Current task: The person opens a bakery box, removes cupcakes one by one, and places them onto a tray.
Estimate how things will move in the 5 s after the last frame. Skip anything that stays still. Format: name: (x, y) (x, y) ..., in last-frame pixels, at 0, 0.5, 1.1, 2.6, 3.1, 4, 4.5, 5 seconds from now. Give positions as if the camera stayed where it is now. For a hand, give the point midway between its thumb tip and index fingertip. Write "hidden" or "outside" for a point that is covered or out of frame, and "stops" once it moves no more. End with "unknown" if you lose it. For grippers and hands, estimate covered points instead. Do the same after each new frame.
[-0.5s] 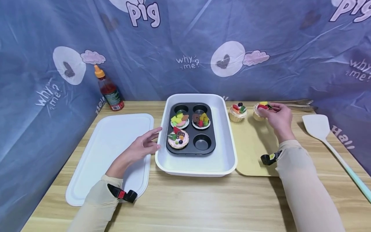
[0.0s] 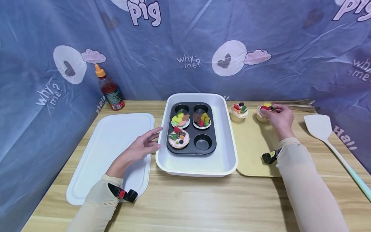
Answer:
right hand: (270, 107) (273, 106) (273, 93) (186, 100) (183, 104) (179, 108) (179, 112) (178, 116)

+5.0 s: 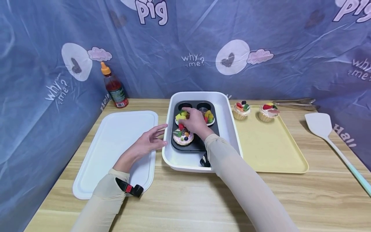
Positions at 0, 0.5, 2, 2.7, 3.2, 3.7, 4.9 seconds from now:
cupcake with yellow and green fruit: (183, 118) (182, 118) (181, 116) (184, 112) (192, 108) (203, 106) (239, 100)
right hand: (183, 114) (184, 115) (182, 113) (185, 107) (194, 104) (206, 101) (246, 92)

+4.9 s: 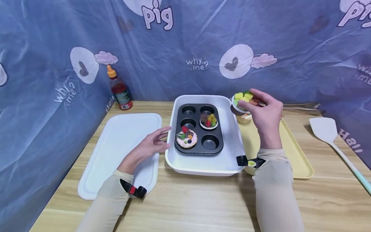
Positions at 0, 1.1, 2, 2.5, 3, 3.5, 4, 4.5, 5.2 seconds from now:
cupcake with yellow and green fruit: (242, 103) (251, 129) stops
right hand: (249, 96) (258, 124) (255, 125) (258, 123) (265, 114) (251, 101) (218, 97) (211, 108) (210, 117)

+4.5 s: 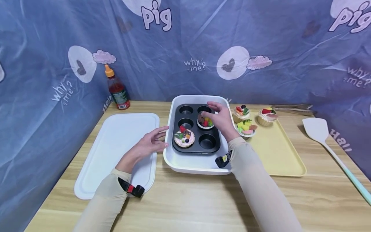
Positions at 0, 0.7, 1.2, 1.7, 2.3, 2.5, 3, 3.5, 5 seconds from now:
chocolate-topped fruit cupcake: (206, 121) (205, 121) (205, 121) (205, 121) (204, 119) (203, 117) (206, 113) (232, 109) (274, 125)
right hand: (208, 108) (208, 117) (207, 119) (207, 120) (206, 117) (205, 115) (208, 109) (235, 103) (280, 120)

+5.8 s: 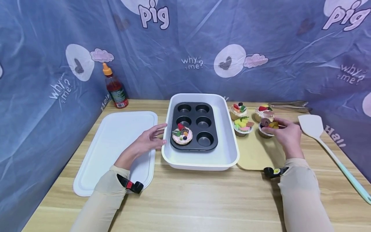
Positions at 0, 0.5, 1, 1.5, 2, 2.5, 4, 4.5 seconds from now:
right hand: (273, 123) (275, 123) (276, 112) (253, 105) (223, 107) (196, 115) (184, 131) (184, 133)

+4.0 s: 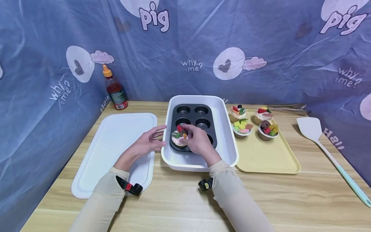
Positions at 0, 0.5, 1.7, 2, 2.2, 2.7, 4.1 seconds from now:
pink frosted fruit cupcake: (180, 137) (179, 138) (180, 140) (180, 139) (181, 139) (184, 134) (236, 127)
right hand: (184, 132) (183, 134) (182, 136) (182, 136) (183, 135) (187, 130) (242, 120)

